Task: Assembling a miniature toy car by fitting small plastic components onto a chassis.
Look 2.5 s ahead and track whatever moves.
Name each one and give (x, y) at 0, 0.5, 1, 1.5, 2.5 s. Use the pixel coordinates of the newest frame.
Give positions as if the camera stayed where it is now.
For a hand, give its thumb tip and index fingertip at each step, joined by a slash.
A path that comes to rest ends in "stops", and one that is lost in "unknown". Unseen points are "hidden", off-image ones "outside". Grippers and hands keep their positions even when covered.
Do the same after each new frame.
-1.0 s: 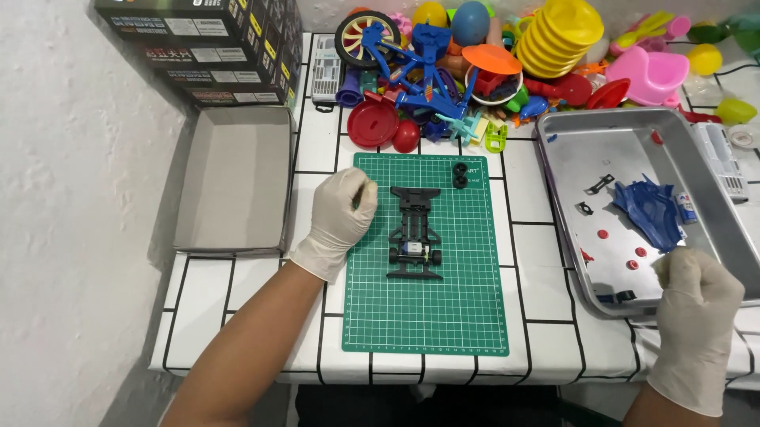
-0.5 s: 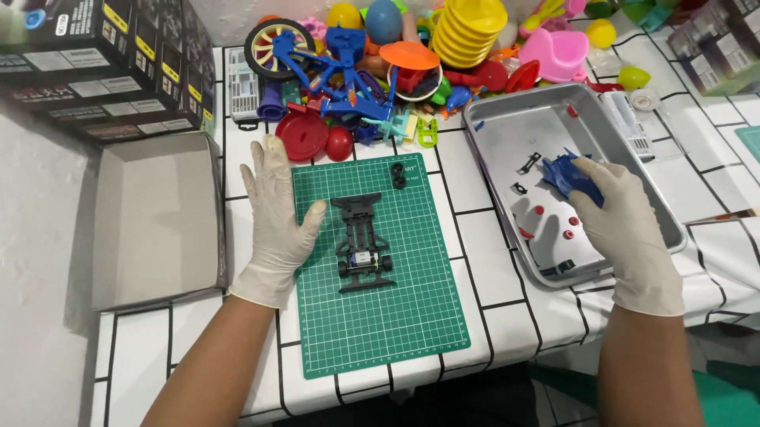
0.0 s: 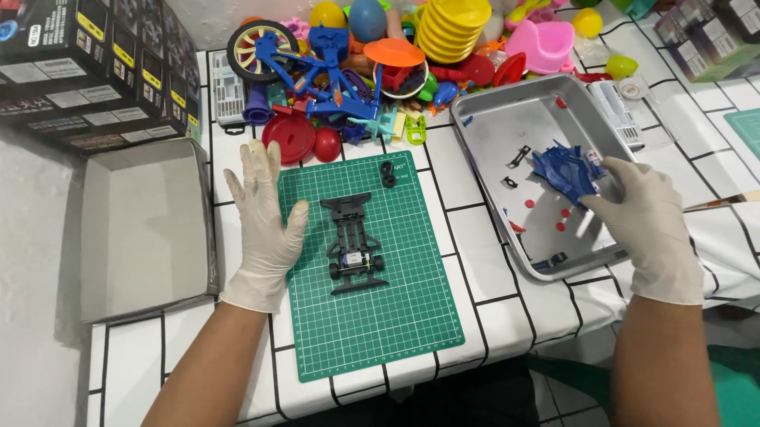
blue toy car body shell: (566, 173) (557, 173) (581, 154) (450, 122) (404, 184)
left hand: (303, 204)/(260, 147) (308, 203)/(261, 147) (307, 201)/(278, 148) (284, 201)/(278, 158) (293, 201)/(296, 183)
right hand: (585, 201)/(603, 162) (584, 188)/(582, 150) (601, 167)/(597, 150) (448, 156)/(444, 124) (394, 190)/(401, 181)

